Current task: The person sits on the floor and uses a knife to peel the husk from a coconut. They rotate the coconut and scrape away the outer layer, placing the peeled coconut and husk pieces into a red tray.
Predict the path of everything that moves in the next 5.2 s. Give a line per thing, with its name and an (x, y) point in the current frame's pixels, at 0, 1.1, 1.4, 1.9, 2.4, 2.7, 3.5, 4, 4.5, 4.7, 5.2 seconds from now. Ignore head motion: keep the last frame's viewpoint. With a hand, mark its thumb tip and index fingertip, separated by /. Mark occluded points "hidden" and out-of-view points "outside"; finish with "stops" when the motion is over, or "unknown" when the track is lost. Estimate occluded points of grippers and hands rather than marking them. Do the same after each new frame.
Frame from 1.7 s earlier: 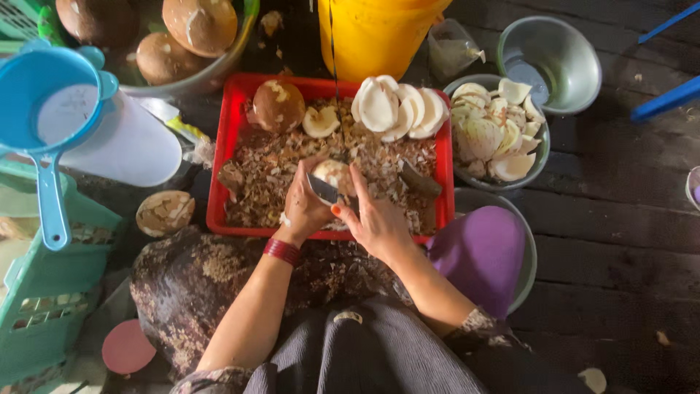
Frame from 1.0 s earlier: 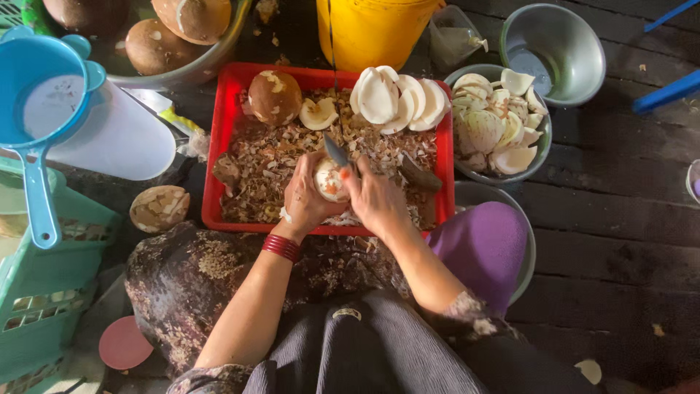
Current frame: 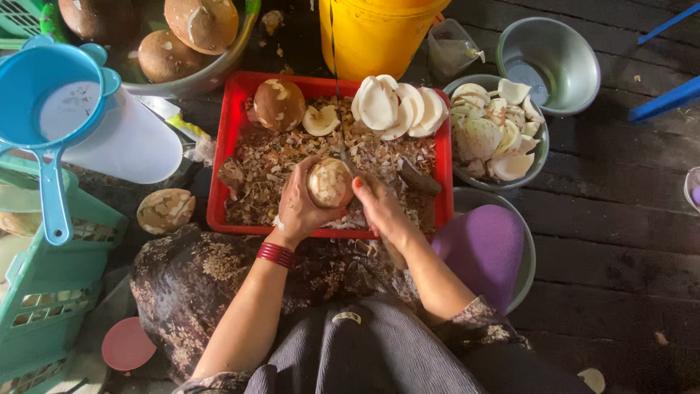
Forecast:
knife with wooden handle: (375, 213) (358, 193) (360, 187) (354, 197) (364, 205) (363, 202) (349, 192) (351, 193) (350, 195) (350, 186) (352, 204)
left hand: (347, 215)/(316, 158) (349, 208)/(322, 160) (348, 209)/(324, 160) (352, 206)/(321, 153) (345, 203)/(325, 156) (349, 212)/(318, 156) (350, 201)/(319, 161) (351, 208)/(321, 163) (346, 203)/(320, 163) (349, 211)/(322, 165) (352, 201)/(321, 153)
right hand: (355, 181)/(349, 173) (348, 182)/(356, 163) (348, 175)/(351, 168) (341, 195)/(357, 166) (352, 165)/(348, 171) (353, 180)/(354, 166) (340, 184)/(354, 173) (341, 189)/(354, 166) (337, 192)/(354, 161) (345, 181)/(351, 170) (337, 197)/(357, 164)

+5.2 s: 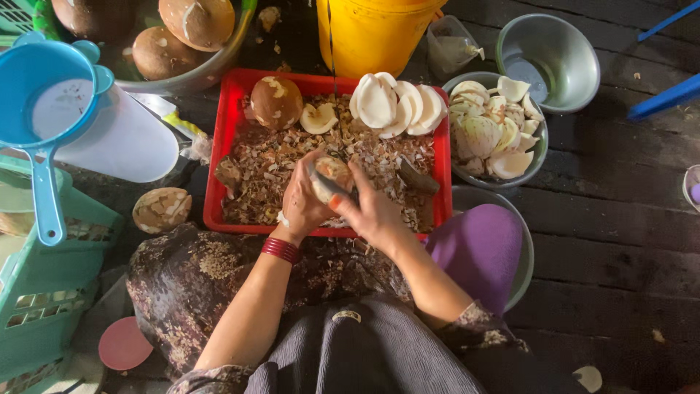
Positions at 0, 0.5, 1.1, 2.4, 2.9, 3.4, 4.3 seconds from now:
knife with wooden handle: (351, 202) (351, 200) (360, 184) (355, 202) (368, 206) (357, 193) (352, 201)
right hand: (336, 195)/(356, 162) (332, 193)/(355, 163) (345, 169)/(355, 163) (336, 199)/(358, 162) (357, 162)/(347, 172) (338, 191)/(359, 162) (328, 203)/(355, 158)

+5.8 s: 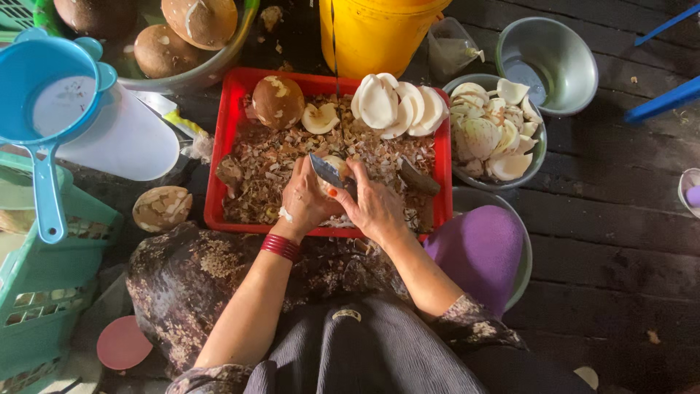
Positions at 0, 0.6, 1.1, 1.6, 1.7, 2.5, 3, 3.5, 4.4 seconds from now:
knife with wooden handle: (350, 192) (367, 201) (353, 195) (371, 216) (374, 215) (368, 212) (355, 196) (362, 197) (370, 209)
right hand: (334, 189)/(351, 162) (363, 153)/(352, 159) (333, 194)/(354, 160) (357, 164)/(339, 163) (362, 172)/(348, 162) (358, 168)/(355, 161) (340, 200)/(357, 167) (350, 165)/(343, 169) (359, 157)/(356, 155)

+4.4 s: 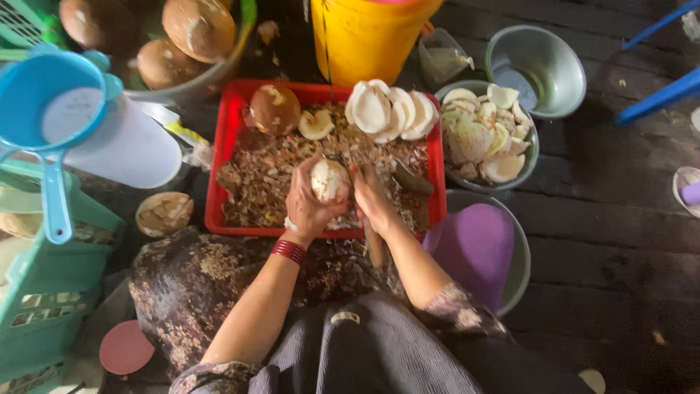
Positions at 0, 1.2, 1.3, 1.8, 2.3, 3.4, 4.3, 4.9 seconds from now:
knife with wooden handle: (365, 213) (351, 191) (347, 190) (369, 224) (348, 204) stops
right hand: (354, 163)/(351, 162) (343, 179)/(340, 158) (341, 183)/(343, 161) (363, 171)/(355, 181) (331, 204)/(350, 171) (327, 208)/(353, 170) (333, 194)/(351, 172) (337, 201)/(349, 172)

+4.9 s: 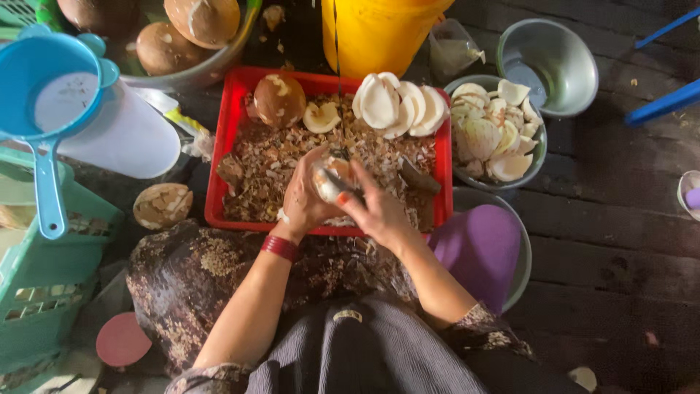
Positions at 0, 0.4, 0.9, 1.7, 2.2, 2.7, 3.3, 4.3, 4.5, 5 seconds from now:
knife with wooden handle: (357, 198) (361, 173) (361, 179) (359, 187) (365, 179) (367, 180) (378, 214) (352, 199) (366, 195) (361, 194)
right hand: (343, 192)/(356, 161) (350, 165)/(353, 165) (355, 172)/(360, 145) (350, 184)/(364, 146) (357, 178)/(368, 147) (358, 171)/(366, 143) (365, 167)/(357, 164) (333, 200)/(361, 161) (351, 174)/(357, 164) (349, 170)/(347, 168)

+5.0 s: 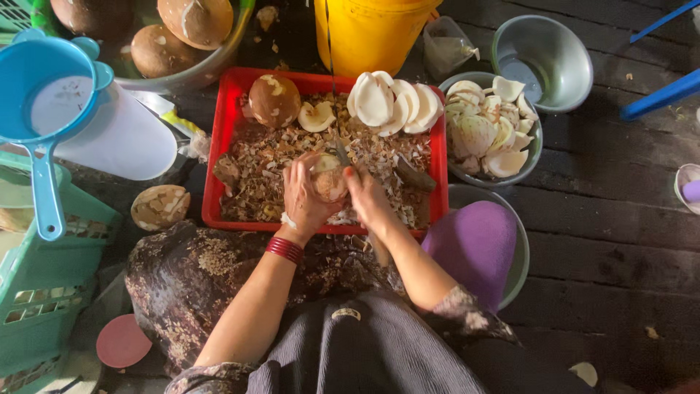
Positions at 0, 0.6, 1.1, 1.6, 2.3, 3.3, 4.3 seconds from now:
knife with wooden handle: (359, 195) (371, 212) (372, 217) (370, 213) (370, 212) (370, 215) (370, 191)
left hand: (347, 198)/(320, 155) (345, 209)/(310, 154) (342, 207)/(320, 156) (339, 206)/(314, 152) (343, 208)/(309, 153) (345, 208)/(306, 152) (333, 206)/(309, 152)
right hand: (346, 172)/(345, 170) (362, 167)/(353, 174) (363, 169)/(352, 182) (360, 172)/(346, 177) (355, 174)/(347, 184) (361, 172)/(349, 180) (374, 165)/(375, 140)

